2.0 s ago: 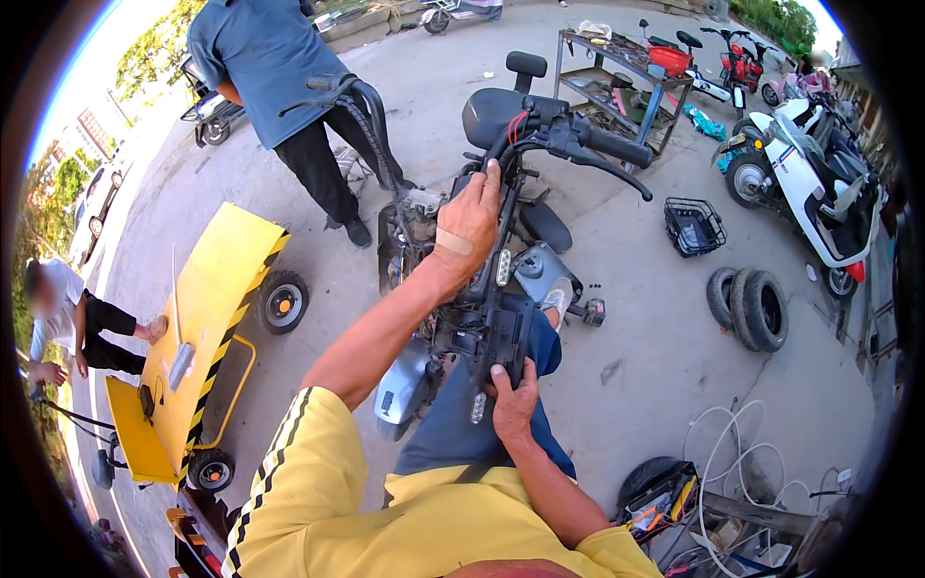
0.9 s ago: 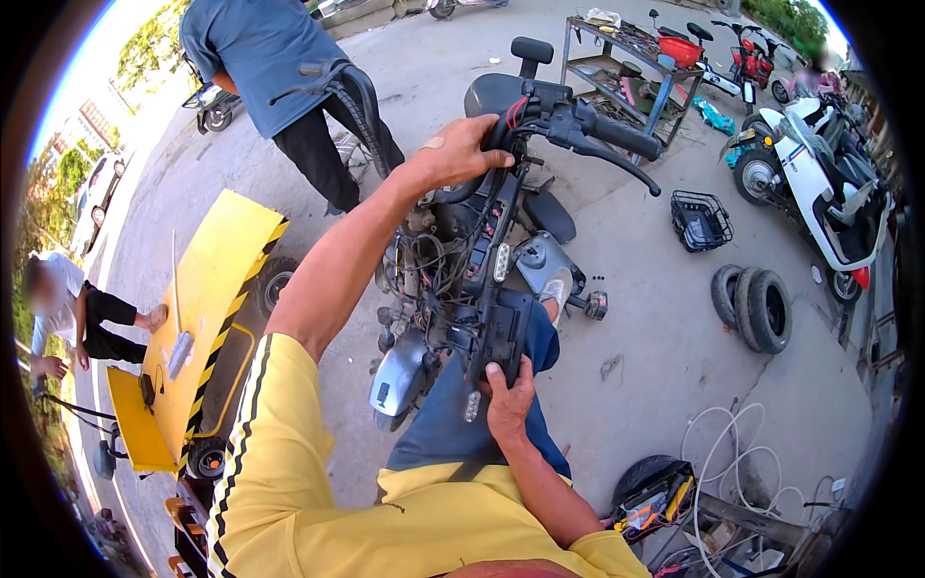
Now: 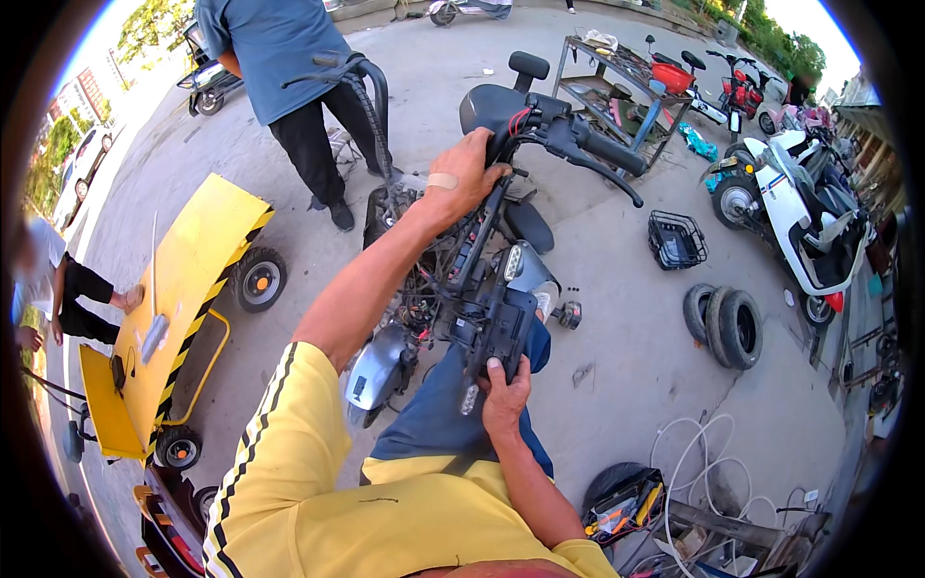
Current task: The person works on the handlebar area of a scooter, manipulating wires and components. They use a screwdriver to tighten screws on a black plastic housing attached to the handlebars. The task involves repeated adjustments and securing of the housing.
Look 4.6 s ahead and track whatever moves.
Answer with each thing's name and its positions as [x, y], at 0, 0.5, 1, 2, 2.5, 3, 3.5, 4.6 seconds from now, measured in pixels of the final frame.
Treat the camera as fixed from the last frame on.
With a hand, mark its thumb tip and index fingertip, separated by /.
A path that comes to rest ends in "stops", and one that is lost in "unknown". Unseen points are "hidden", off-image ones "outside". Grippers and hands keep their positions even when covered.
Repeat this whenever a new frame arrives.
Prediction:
left hand: [506, 169]/[486, 140] [502, 170]/[485, 152] [497, 181]/[481, 155] [388, 150]/[390, 145] [379, 141]/[392, 146] [382, 134]/[400, 144] [379, 140]/[400, 151] [386, 209]/[383, 198]

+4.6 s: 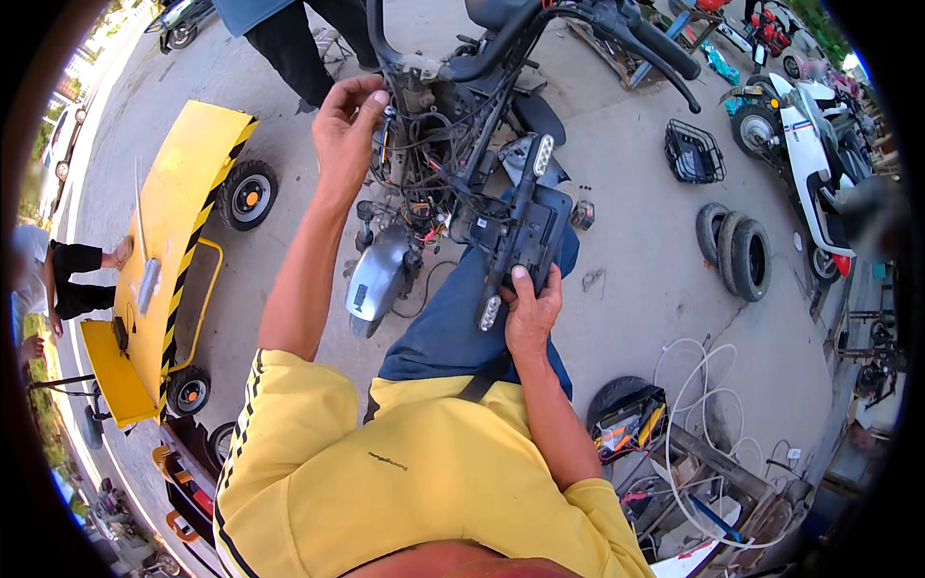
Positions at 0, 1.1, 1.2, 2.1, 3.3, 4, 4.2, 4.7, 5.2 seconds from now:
black display housing with turn signals: [533, 236] [526, 229] [522, 226] [507, 114] [424, 28] [410, 33] stops
small black mounting clamp: hidden hidden hidden [416, 198] [378, 119] [397, 87] [401, 79] [409, 59] [409, 55]
left hand: [383, 95]/[379, 83] [518, 281]/[504, 264] [514, 283]/[503, 269] [417, 207]/[422, 192] [388, 129]/[398, 130] [390, 88]/[394, 80] [392, 79]/[398, 72] [395, 55]/[403, 51] [395, 55]/[405, 48]
right hand: [520, 268]/[530, 255] [508, 283]/[534, 261] [509, 284]/[534, 261] [530, 168]/[547, 120] [451, 45]/[451, 16] [439, 49]/[438, 17] stops

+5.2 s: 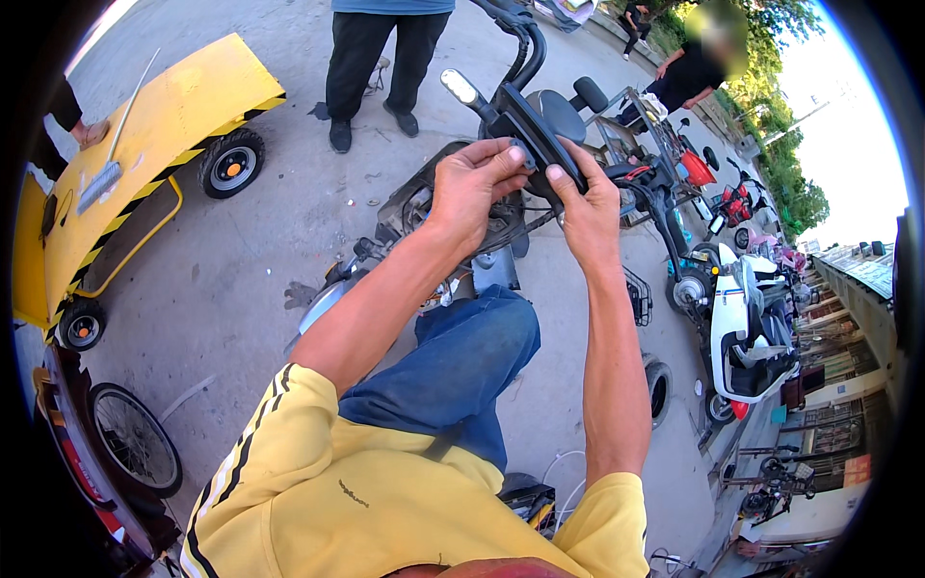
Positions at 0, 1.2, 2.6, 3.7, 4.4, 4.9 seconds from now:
small black mounting clamp: [520, 155] [488, 132] [509, 145] hidden hidden hidden
left hand: [515, 150]/[516, 146] [478, 139]/[476, 129] [510, 152]/[502, 151] [505, 143]/[507, 145] [495, 143]/[498, 146] [493, 139]/[491, 142]
right hand: [550, 167]/[556, 140] [565, 174]/[576, 149] [570, 172]/[581, 149] [555, 166]/[566, 140] stops

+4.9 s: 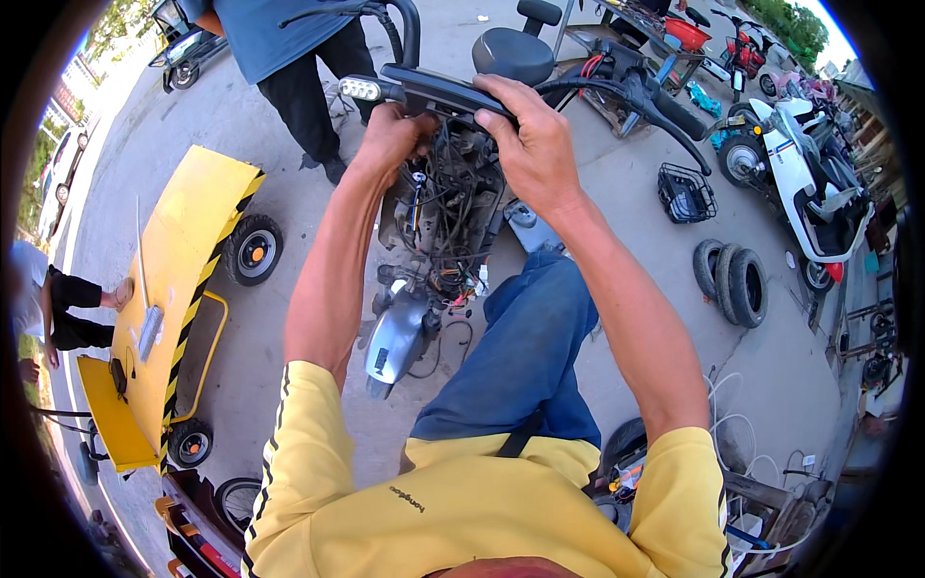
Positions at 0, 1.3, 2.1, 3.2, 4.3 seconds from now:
black display housing with turn signals: [445, 94] [477, 99] [480, 95] [481, 94] [442, 130]
left hand: [434, 118]/[435, 122] [461, 128]/[448, 116] [461, 129]/[450, 119] [469, 124]/[456, 117] [440, 139]/[442, 140]
right hand: [487, 115]/[485, 84] [497, 131]/[500, 91] [506, 124]/[503, 82] [498, 125]/[501, 90] [494, 158]/[464, 119]

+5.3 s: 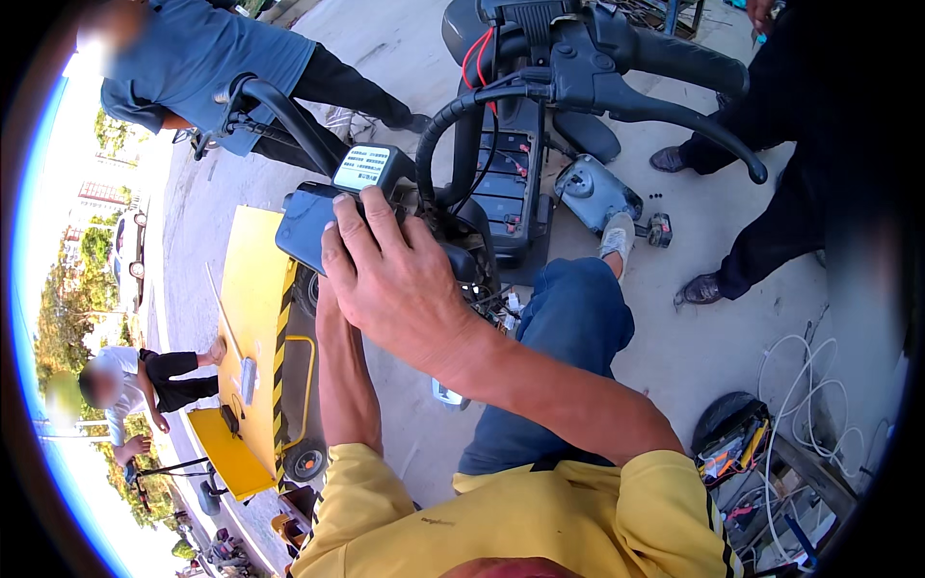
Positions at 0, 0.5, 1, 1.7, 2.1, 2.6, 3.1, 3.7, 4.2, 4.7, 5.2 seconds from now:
black display housing with turn signals: [321, 224] [315, 206] [325, 184] [368, 168] [389, 150] [389, 163] [452, 264] [512, 319] [473, 332] [477, 342] [462, 342]
small black mounting clamp: hidden hidden hidden hidden hidden [385, 177] [386, 279] hidden hidden hidden hidden
left hand: [382, 214]/[373, 190] [386, 220]/[372, 191] [383, 213]/[376, 189] [404, 186]/[394, 168] [410, 178]/[402, 163] [390, 175]/[388, 162] [372, 279]/[380, 265] [470, 359]/[479, 343] [502, 403]/[486, 337] [482, 389]/[486, 337] [466, 387]/[474, 340]
right hand: [352, 266]/[347, 224] [349, 244]/[352, 197] [354, 226]/[355, 184] [414, 194]/[397, 152] [427, 181]/[402, 133] [421, 210]/[393, 155] [485, 317]/[492, 265] [494, 374]/[525, 333] [514, 400]/[507, 355] [418, 142]/[528, 80] [484, 154]/[513, 83]

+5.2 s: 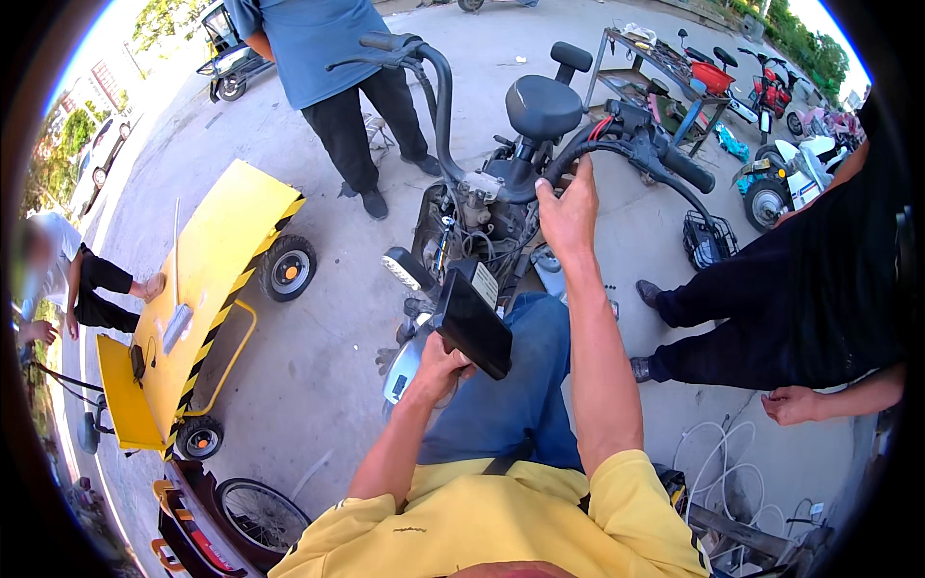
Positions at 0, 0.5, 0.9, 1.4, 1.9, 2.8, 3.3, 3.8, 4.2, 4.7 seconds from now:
black display housing with turn signals: [471, 319] [462, 323] [460, 323] [464, 321] [464, 325] [463, 325] [472, 334] [469, 333] [475, 343] [462, 343]
right hand: [541, 184]/[576, 149] [540, 188]/[559, 155] [551, 185]/[555, 176] [558, 190]/[558, 176] [560, 182]/[577, 156] [550, 201]/[549, 208] [546, 197]/[530, 209] [532, 212]/[526, 200] [526, 217]/[522, 200] [526, 209]/[523, 186]

